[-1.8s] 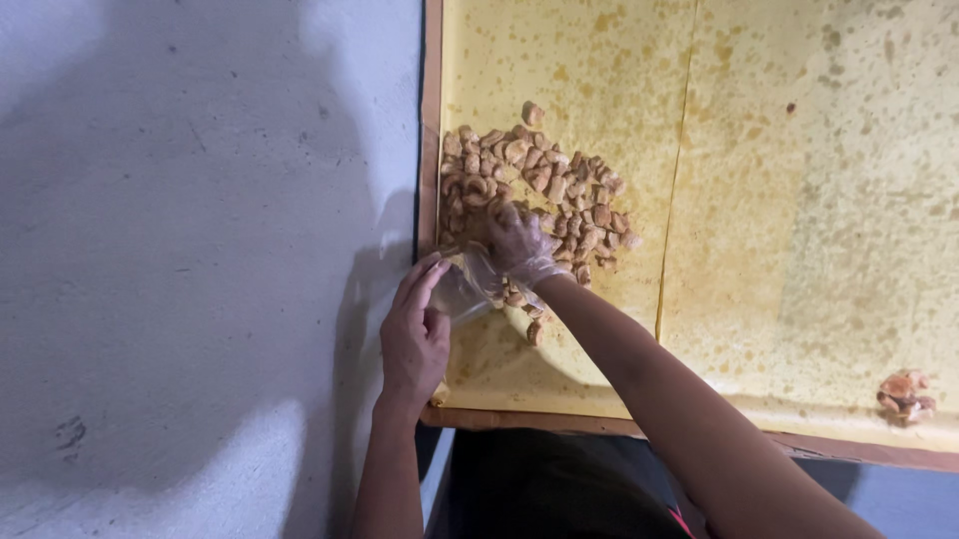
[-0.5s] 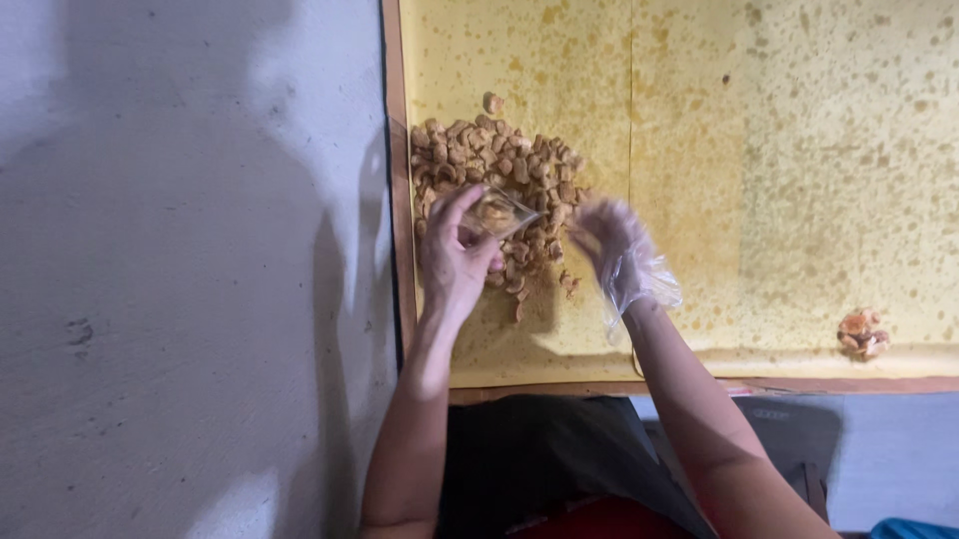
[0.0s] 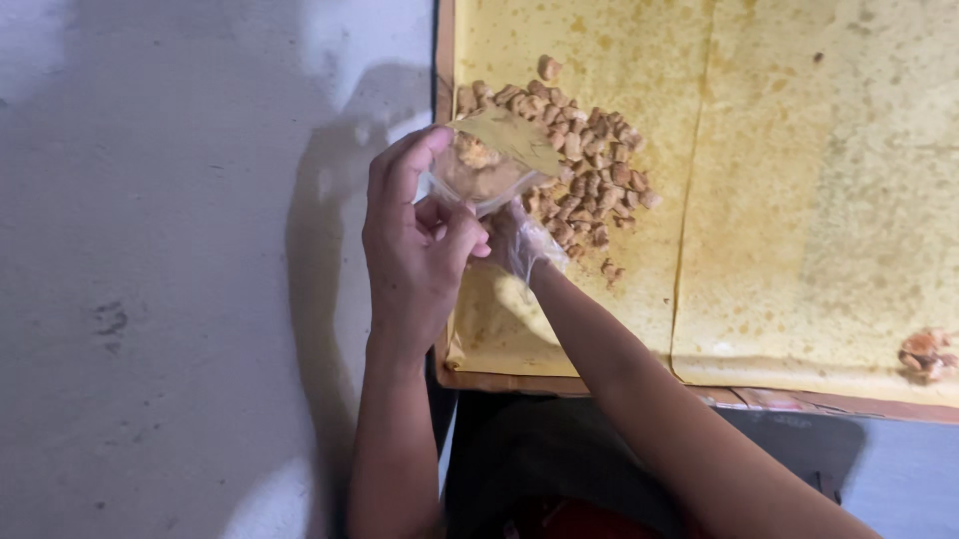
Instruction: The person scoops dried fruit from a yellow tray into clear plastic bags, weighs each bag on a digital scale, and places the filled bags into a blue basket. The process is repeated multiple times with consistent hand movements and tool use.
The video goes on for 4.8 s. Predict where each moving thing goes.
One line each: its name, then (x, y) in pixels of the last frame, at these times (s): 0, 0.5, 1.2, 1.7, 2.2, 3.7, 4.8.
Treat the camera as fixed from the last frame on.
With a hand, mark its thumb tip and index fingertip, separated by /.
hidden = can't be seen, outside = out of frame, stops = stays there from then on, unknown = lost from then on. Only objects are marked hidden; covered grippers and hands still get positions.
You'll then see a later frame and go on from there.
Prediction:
clear plastic pouch: (491, 162) (468, 162) (542, 193) (549, 196) (558, 208) (542, 221) (567, 248)
handful of dried fruit: hidden hidden (674, 147) (580, 156) hidden hidden hidden
left hand: (463, 215)/(445, 141) (454, 212)/(427, 128) (507, 197)/(506, 174) (559, 206)/(532, 151) (548, 221)/(543, 170) (529, 251)/(528, 186) (549, 244)/(555, 203)
right hand: (491, 191)/(464, 192) (458, 184)/(464, 176) (733, 106)/(670, 106) (600, 172)/(573, 140) (635, 191)/(607, 149) (622, 179)/(598, 170) (704, 119)/(697, 85)

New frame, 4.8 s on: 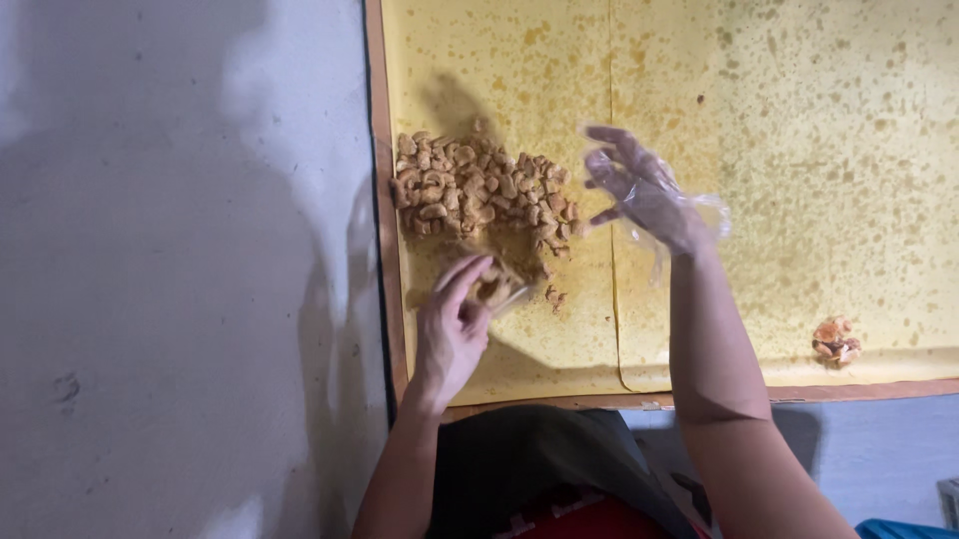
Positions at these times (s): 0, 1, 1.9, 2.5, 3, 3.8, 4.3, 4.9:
clear plastic pouch: (499, 281) (505, 243) (481, 254) (520, 262) (589, 294) outside outside outside
left hand: (484, 279)/(483, 243) (489, 273)/(491, 223) (462, 267)/(455, 218) (498, 275)/(506, 228) (568, 304)/(593, 259) outside outside outside
right hand: (593, 164)/(590, 135) (557, 198)/(559, 176) (590, 244)/(590, 222) (673, 279)/(673, 269) (747, 323)/(744, 314) outside outside outside

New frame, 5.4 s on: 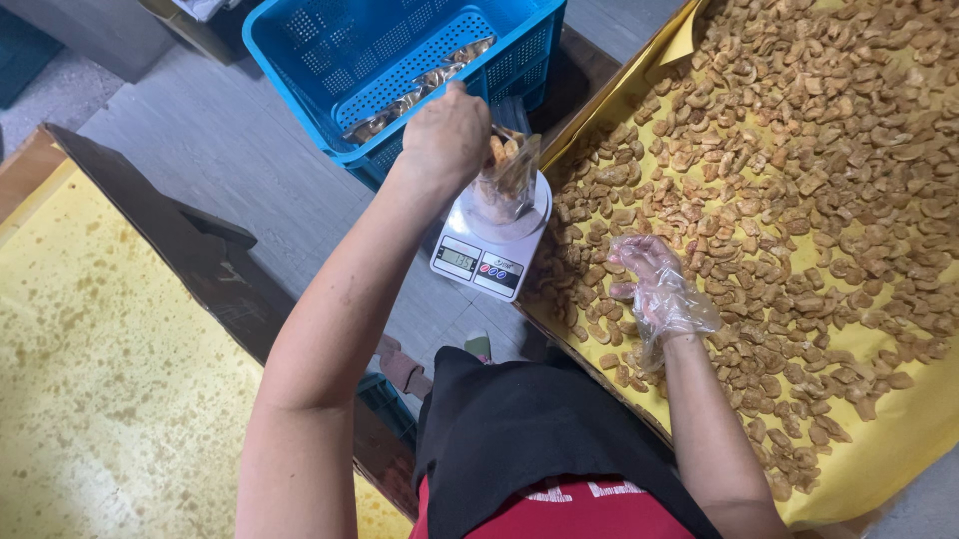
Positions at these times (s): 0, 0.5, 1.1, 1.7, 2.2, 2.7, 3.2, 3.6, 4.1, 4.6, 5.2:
clear plastic pouch: (506, 172) (506, 172) (506, 172) (506, 172) (506, 172) (506, 172) (508, 163) (513, 182) (534, 331) (538, 344) (528, 340)
left hand: (472, 135)/(465, 122) (423, 150)/(413, 141) (290, 457)/(294, 436) (476, 123)/(467, 128) (410, 176)/(384, 171) (313, 483)/(308, 480) (492, 186)/(482, 147) (501, 117)/(492, 111) (522, 280)/(547, 239) (529, 266)/(516, 267) (548, 247)/(544, 232)
right hand: (624, 253)/(628, 244) (625, 250)/(630, 236) (606, 212)/(608, 202) (640, 245)/(639, 230) (615, 239)/(617, 223) (589, 200)/(591, 194) (608, 231)/(609, 221) (597, 180)/(597, 168) (564, 250)/(544, 214) (546, 259)/(537, 231) (565, 251)/(557, 242)

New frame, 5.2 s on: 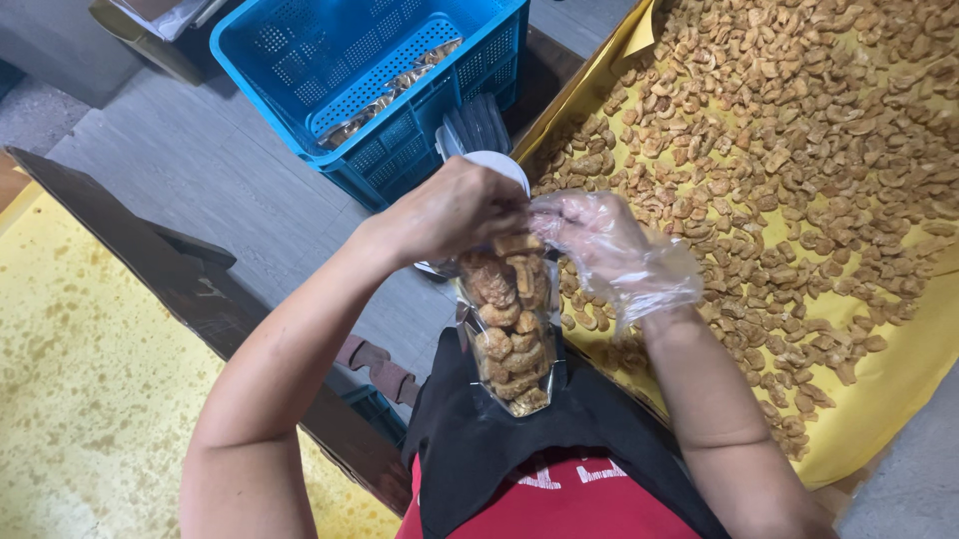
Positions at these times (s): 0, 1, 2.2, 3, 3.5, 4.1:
clear plastic pouch: (509, 314) (523, 303) (461, 50) (427, 3) hidden hidden
clear plastic pouch: hidden hidden hidden (461, 171) (452, 186) (410, 249)
left hand: (524, 224)/(519, 211) (491, 232)/(502, 234) (473, 54)/(473, 25) (470, 167)/(456, 170) (453, 165)/(446, 170) (401, 298)/(399, 297)
right hand: (541, 229)/(532, 222) (534, 224)/(523, 217) (492, 103)/(502, 112) (491, 87)/(504, 109) (555, 175)/(549, 172) (465, 264)/(448, 253)

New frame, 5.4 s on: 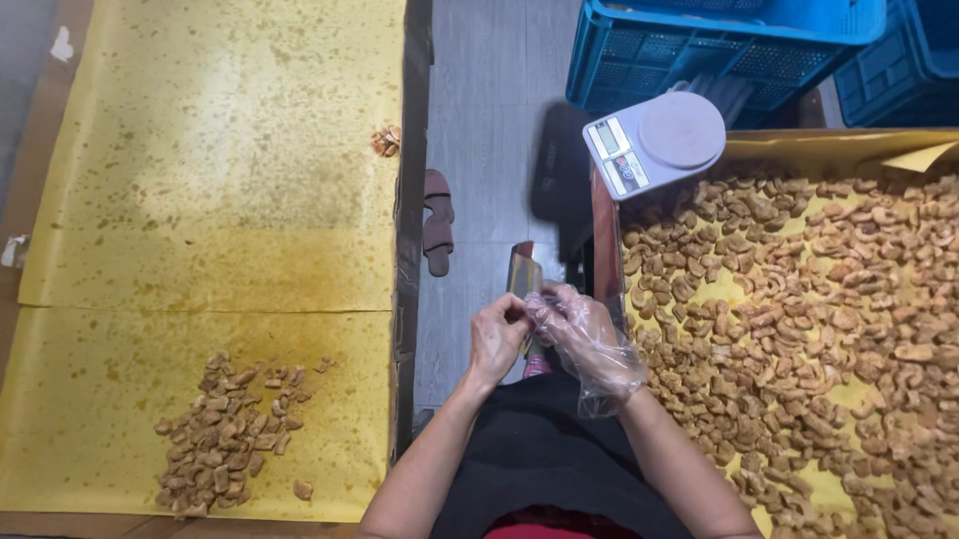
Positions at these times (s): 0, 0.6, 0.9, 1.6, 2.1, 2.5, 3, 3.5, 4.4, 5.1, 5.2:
clear plastic pouch: (524, 280) (558, 268) (583, 256) (649, 253) (710, 310) (757, 340) (816, 357) (838, 401) (870, 450) (819, 450) (812, 452)
left hand: (530, 314)/(529, 313) (557, 315)/(551, 306) (584, 310)/(597, 289) (641, 312)/(660, 295) (681, 341)/(684, 338) (728, 365)/(736, 364) (761, 352)/(816, 322) (812, 333)/(820, 310) (840, 359)/(852, 353) (826, 364)/(794, 367) (826, 354)/(793, 360)
right hand: (534, 304)/(539, 293) (578, 313)/(567, 304) (598, 300)/(591, 305) (660, 306)/(651, 304) (689, 334)/(678, 346) (748, 372)/(739, 367) (814, 361)/(799, 354) (866, 430)/(843, 410) (889, 514)/(876, 512) (825, 515)/(817, 506) (815, 523)/(814, 520)

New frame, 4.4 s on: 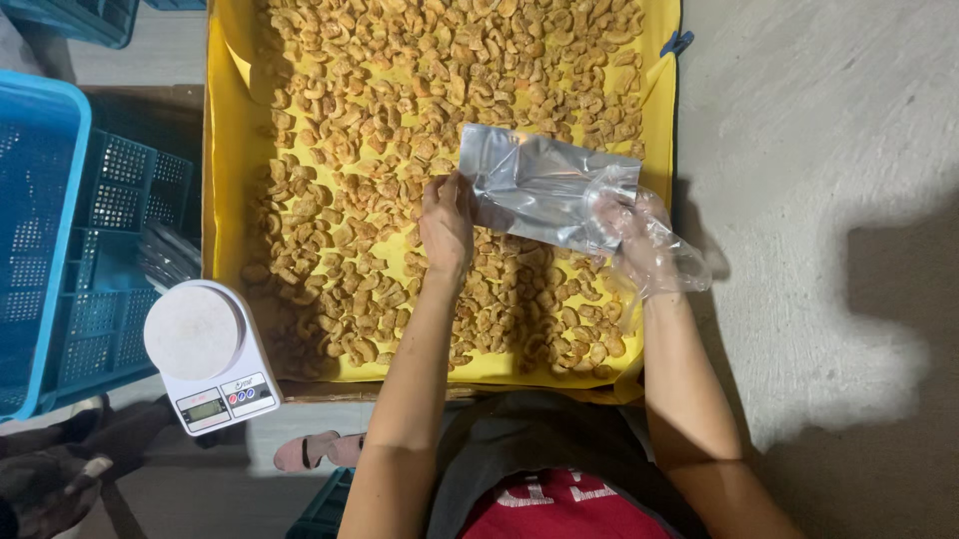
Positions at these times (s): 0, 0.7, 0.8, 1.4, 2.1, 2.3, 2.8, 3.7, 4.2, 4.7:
clear plastic pouch: (547, 189) (550, 211) (553, 214) (580, 203) (557, 203) (553, 211) (531, 210) (557, 253) outside outside
left hand: (462, 189)/(457, 173) (468, 192)/(473, 212) (459, 190)/(466, 214) (444, 195)/(444, 207) (535, 224)/(550, 194) (520, 225)/(553, 203) (486, 235)/(528, 212) (513, 256)/(568, 225) outside outside
right hand: (602, 203)/(602, 197) (608, 225)/(602, 220) (616, 225)/(615, 215) (613, 209)/(604, 195) (573, 210)/(564, 198) (579, 217)/(564, 202) (544, 224)/(539, 195) (634, 294)/(634, 252) outside outside

